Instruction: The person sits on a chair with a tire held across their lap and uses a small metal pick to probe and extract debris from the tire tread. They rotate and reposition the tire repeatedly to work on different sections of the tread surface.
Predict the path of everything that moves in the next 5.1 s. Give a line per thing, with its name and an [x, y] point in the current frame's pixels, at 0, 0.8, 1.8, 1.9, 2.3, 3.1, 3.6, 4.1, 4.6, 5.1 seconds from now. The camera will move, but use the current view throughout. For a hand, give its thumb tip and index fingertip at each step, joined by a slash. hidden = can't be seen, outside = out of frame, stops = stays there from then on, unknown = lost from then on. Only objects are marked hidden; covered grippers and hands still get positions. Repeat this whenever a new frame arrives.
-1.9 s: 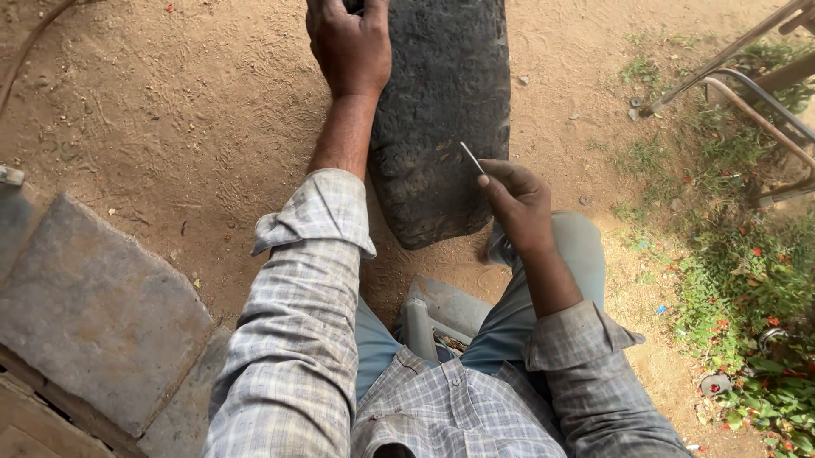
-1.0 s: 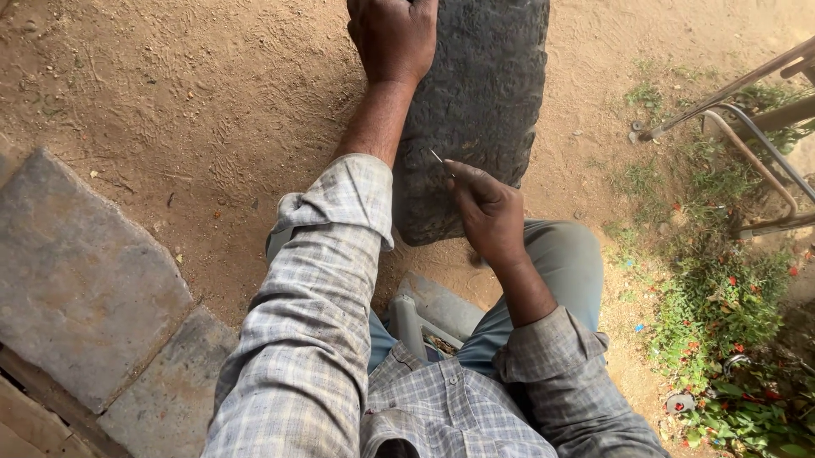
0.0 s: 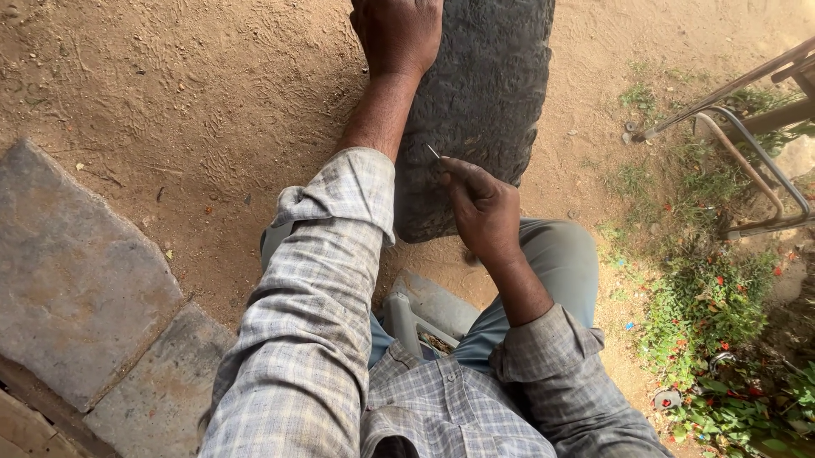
worn black tire: [474, 94] [471, 86] [469, 64] [471, 63] [471, 79] [477, 86] [453, 87] [435, 88] [437, 90] [446, 105]
small metal pick: [439, 158] [438, 146] [441, 135] [442, 133] [438, 141] [461, 130] [538, 157] hidden hidden hidden
right hand: [445, 179]/[444, 165] [455, 153]/[449, 143] [451, 135]/[442, 130] [454, 139]/[444, 133] [450, 158]/[443, 146] [469, 154]/[463, 140] [538, 167]/[535, 161] [506, 151]/[502, 150] [483, 140]/[478, 143] [505, 130]/[491, 136]

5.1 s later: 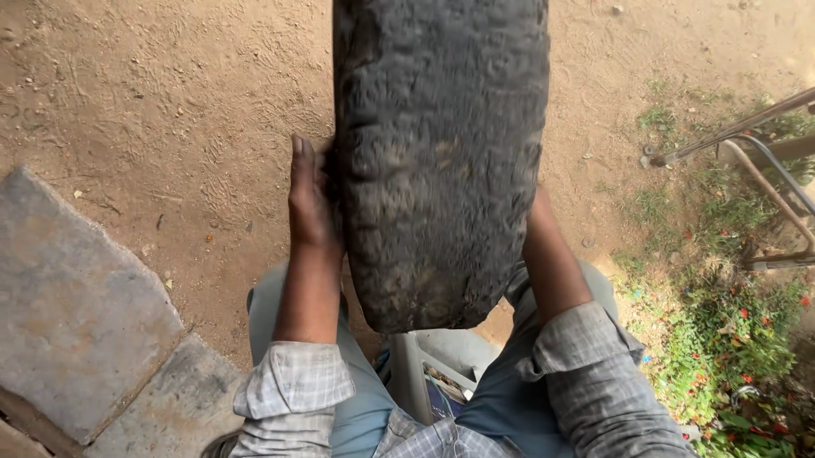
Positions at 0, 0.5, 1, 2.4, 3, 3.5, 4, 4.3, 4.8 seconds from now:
worn black tire: [441, 153] [443, 141] [446, 168] [450, 183] [448, 184] [451, 184] [447, 177] stops
small metal pick: hidden hidden [573, 204] [429, 257] [428, 262] [521, 242] [436, 230] [421, 221] [419, 232]
left hand: [302, 147]/[345, 138] [398, 168]/[347, 114] [395, 179]/[341, 125] [380, 157]/[352, 103] [381, 158]/[353, 104] [377, 158]/[355, 107] [360, 158]/[353, 109] stops
right hand: [506, 172]/[491, 175] [513, 190]/[508, 185] [573, 228]/[568, 214] [449, 281]/[444, 264] [450, 285]/[443, 270] [535, 273]/[532, 254] [460, 260]/[458, 240] [438, 249]/[436, 232] [435, 252]/[435, 237]

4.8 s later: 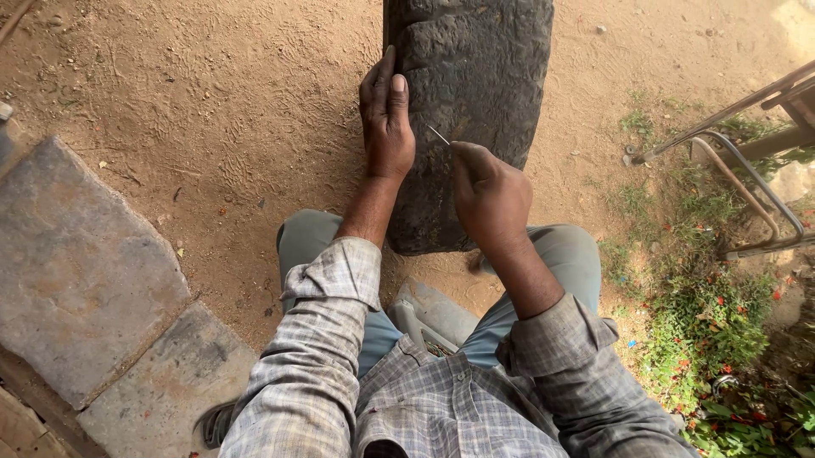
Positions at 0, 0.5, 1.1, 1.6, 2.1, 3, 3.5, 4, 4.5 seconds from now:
worn black tire: [466, 104] [456, 74] [450, 68] [454, 81] [454, 63] [451, 75] [460, 81] stops
small metal pick: [443, 139] hidden hidden [433, 128] stops
left hand: [396, 82]/[392, 51] [389, 84]/[374, 70] [402, 89]/[381, 72] [409, 95]/[384, 71] [411, 97]/[381, 74] [408, 97]/[393, 69] stops
right hand: [456, 155]/[456, 144] [449, 152]/[445, 158] [426, 155]/[433, 162] [438, 147]/[438, 135] [447, 129]/[446, 144] [434, 157]/[435, 134] [435, 150]/[433, 131] [432, 153]/[431, 133] [430, 156]/[432, 136]

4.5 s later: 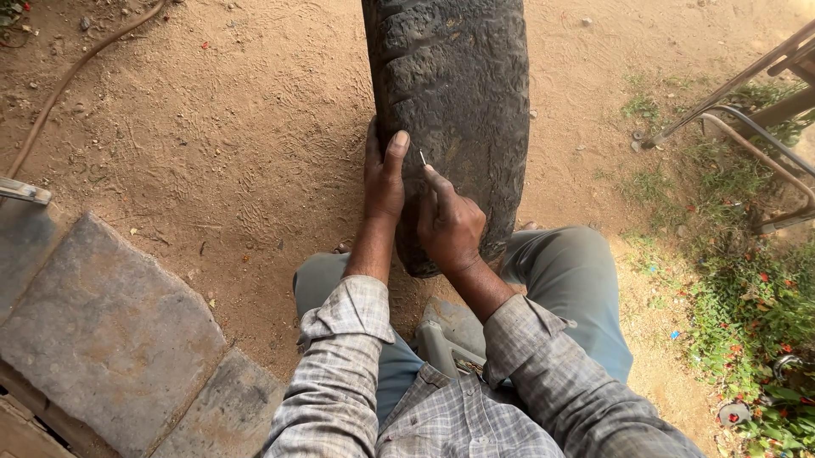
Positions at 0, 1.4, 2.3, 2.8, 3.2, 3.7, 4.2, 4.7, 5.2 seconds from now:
worn black tire: [451, 117] [444, 110] [435, 96] [429, 96] [429, 91] [430, 96] [431, 122] stops
small metal pick: [424, 162] [418, 150] [568, 128] [522, 189] [502, 196] [564, 178] [616, 190] [547, 162] [472, 137]
left hand: [401, 137]/[385, 109] [394, 135]/[382, 111] [390, 147]/[379, 115] [383, 151]/[367, 122] [384, 158]/[371, 127] [385, 162]/[372, 130] [385, 168]/[370, 137] stops
right hand: [430, 188]/[429, 170] [421, 163]/[428, 154] [546, 140]/[541, 145] [525, 195]/[524, 199] [503, 200]/[501, 203] [559, 180]/[554, 181] [618, 183]/[613, 178] [557, 174]/[551, 161] [489, 165]/[482, 149]

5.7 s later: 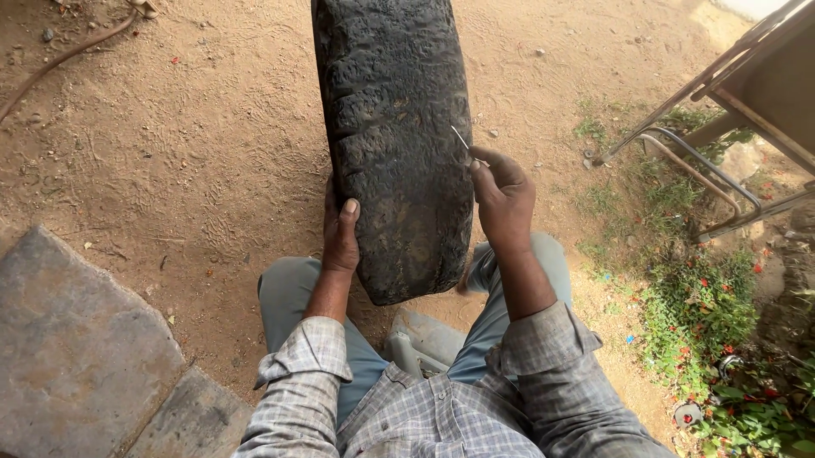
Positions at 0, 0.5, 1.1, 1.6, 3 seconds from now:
worn black tire: [396, 137] [398, 131] [397, 126] [394, 136] [446, 174]
small metal pick: [463, 141] [445, 156] [465, 193] [468, 203] [500, 209]
left hand: [351, 204]/[341, 166] [353, 206]/[341, 171] [352, 195]/[325, 166] [344, 186]/[328, 162] [263, 204]/[374, 155]
right hand: [474, 166]/[470, 155] [460, 180]/[454, 166] [475, 217]/[472, 199] [475, 223]/[474, 207] [502, 216]/[496, 216]

